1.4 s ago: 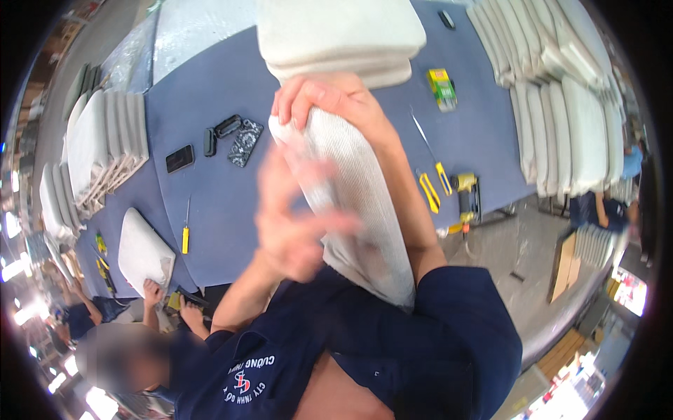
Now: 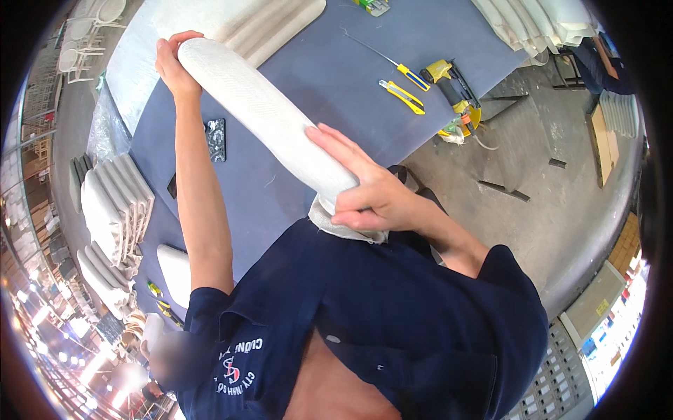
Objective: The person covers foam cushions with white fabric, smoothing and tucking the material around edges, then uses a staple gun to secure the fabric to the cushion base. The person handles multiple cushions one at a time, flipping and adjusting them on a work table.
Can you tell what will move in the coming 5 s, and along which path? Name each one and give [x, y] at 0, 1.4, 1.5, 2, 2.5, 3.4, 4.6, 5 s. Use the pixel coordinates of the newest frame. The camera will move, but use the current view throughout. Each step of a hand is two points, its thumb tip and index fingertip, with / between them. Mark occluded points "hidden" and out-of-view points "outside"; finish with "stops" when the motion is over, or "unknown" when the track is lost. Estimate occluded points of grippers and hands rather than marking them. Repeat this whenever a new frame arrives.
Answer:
white fabric-covered seat cushion: [271, 124] [219, 177] [220, 183] [212, 186] [241, 259] [268, 218] [309, 193] [299, 198]
left hand: [157, 46]/[193, 33] [286, 224]/[267, 223] [283, 224]/[269, 229] [280, 230]/[269, 230] [194, 275]/[160, 251] [129, 199]/[152, 178] [208, 140]/[199, 126] [220, 147]/[193, 143]
right hand: [333, 223]/[340, 210] [288, 227]/[282, 228] [290, 228]/[284, 233] [288, 234]/[289, 236] [317, 267]/[317, 260] [394, 257]/[371, 191] [167, 150]/[160, 133] [222, 136]/[205, 119]

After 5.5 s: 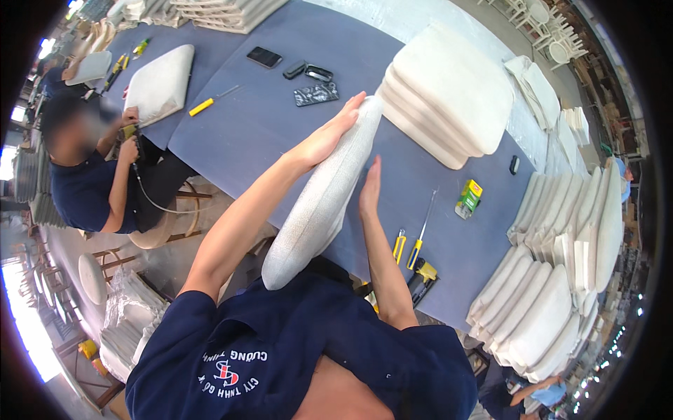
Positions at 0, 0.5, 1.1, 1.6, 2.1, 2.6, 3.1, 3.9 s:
white fabric-covered seat cushion: [328, 194] [316, 217] [343, 203] [361, 211] [350, 200] [325, 196] [309, 162] [317, 189]
left hand: [358, 113]/[363, 97] [348, 158]/[352, 127] [362, 170]/[366, 137] [357, 217]/[363, 176] [353, 224]/[357, 168] [324, 180]/[330, 150] [273, 180]/[287, 156] [272, 192]/[295, 167]
right hand: [378, 165]/[382, 154] [352, 133]/[381, 94] [363, 178]/[365, 163] [395, 213]/[410, 164] [356, 213]/[360, 186] [337, 217]/[351, 201] [255, 201]/[301, 155] [322, 233]/[343, 219]

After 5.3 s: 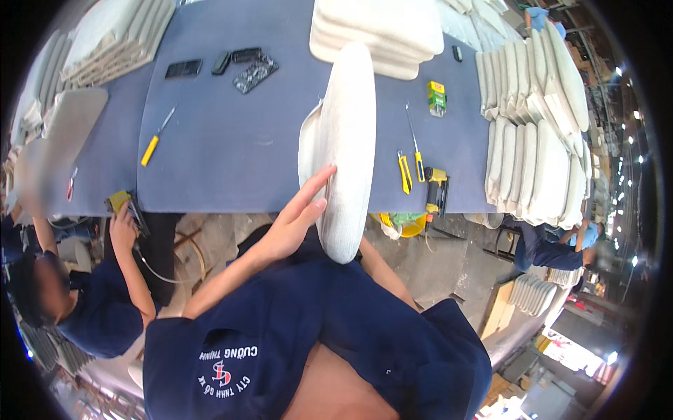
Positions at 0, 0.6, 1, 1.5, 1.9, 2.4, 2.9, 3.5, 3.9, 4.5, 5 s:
white fabric-covered seat cushion: [345, 155] [319, 149] [316, 150] [315, 150] [327, 154] [331, 153] [336, 149] [326, 146] [322, 146] [320, 151] [314, 151]
yellow and black staple gun: [436, 190] [436, 190] [436, 190] [436, 190] [436, 190] [436, 190] [436, 190] [436, 190] [432, 186] [421, 139] [394, 134]
left hand: [321, 201]/[330, 168] [306, 207]/[293, 158] [305, 209]/[279, 155] [255, 173]/[251, 143] [293, 161]/[280, 137] [292, 119]/[285, 103] [314, 80]/[307, 74] [370, 148]/[366, 125] [380, 170]/[385, 146] stops
right hand: [328, 207]/[331, 191] [339, 182]/[353, 172] [339, 166]/[342, 172] [377, 196]/[366, 196] [374, 207]/[370, 213] [394, 168]/[389, 170] [392, 168]/[389, 171] [395, 169]/[394, 175] [426, 193]/[442, 187] [414, 139]/[409, 140] [386, 137]/[392, 139]

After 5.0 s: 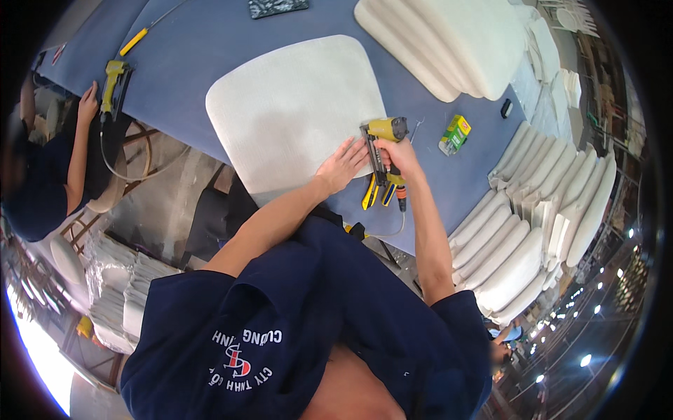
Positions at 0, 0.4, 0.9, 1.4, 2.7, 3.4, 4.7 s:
white fabric-covered seat cushion: [294, 113] [305, 118] [308, 123] [308, 121] [301, 119] [302, 118] [308, 124]
yellow and black staple gun: [385, 147] [408, 199] [402, 200] [402, 200] [383, 184] [391, 185] [399, 202]
left hand: [351, 171]/[370, 152] [359, 180]/[377, 156] [293, 47]/[289, 38] [301, 76]/[302, 52] [321, 181]/[338, 161] [322, 183]/[338, 160] [280, 167]/[288, 138]
right hand: [376, 143]/[381, 148] [405, 189]/[407, 189] [335, 183]/[333, 198] [324, 189]/[319, 200] [379, 177]/[374, 173] [384, 175]/[390, 178] [305, 198]/[311, 213]

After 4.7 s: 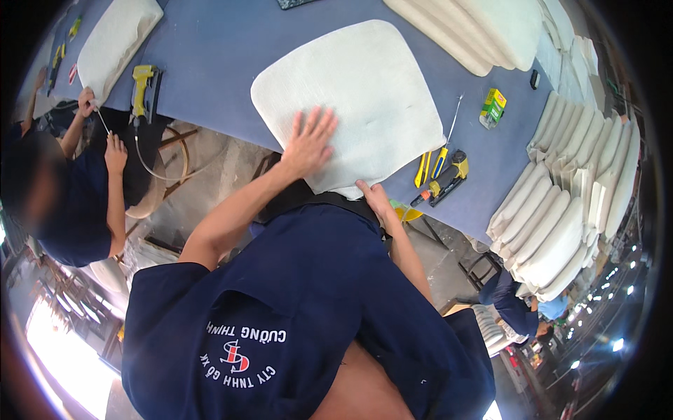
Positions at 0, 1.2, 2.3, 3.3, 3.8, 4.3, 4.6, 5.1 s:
white fabric-covered seat cushion: [352, 107] [349, 108] [352, 101] [384, 83] [403, 73] [367, 72] [373, 74] [410, 99]
yellow and black staple gun: [448, 177] [353, 165] [453, 185] stops
left hand: [331, 150]/[337, 121] [334, 212]/[350, 196] [262, 75]/[255, 64] [379, 125]/[354, 50] [436, 1]/outside outside outside outside
right hand: [356, 181]/[363, 195] [347, 167]/[355, 170] [386, 148]/[375, 144] [403, 116]/[400, 84] [371, 169]/[438, 90] [458, 140]/[440, 96] [418, 164]/[420, 127] [420, 201]/[448, 154]

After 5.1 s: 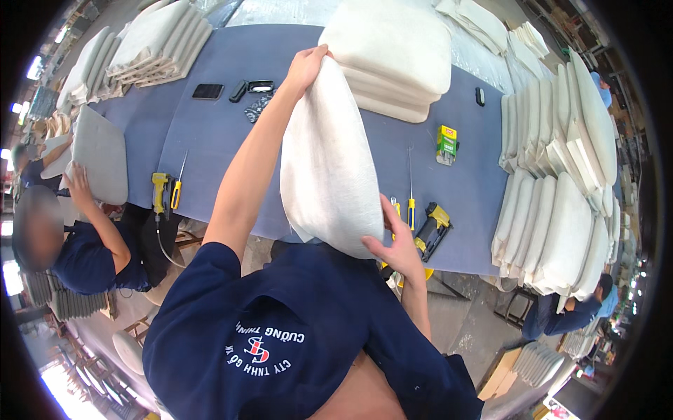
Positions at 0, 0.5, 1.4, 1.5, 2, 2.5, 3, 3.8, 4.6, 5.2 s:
white fabric-covered seat cushion: [331, 163] [278, 186] [306, 202] [308, 202] [308, 204] [293, 184] [290, 185] [303, 195] stops
left hand: [328, 47]/[332, 61] [213, 135]/[206, 115] [246, 156]/[238, 146] [265, 181]/[256, 165] [260, 231]/[244, 216] [224, 210]/[218, 197] [223, 203]/[225, 209] [236, 232]/[238, 239] [235, 237]/[235, 243] [238, 223]/[229, 218]
right hand: [365, 240]/[380, 194] [381, 178]/[381, 168] [362, 186]/[379, 173] [354, 205]/[366, 192] [373, 231]/[376, 226] [330, 254]/[342, 249] [329, 258]/[321, 256] [357, 266]/[351, 262] [326, 254]/[314, 253] [290, 244]/[281, 255]

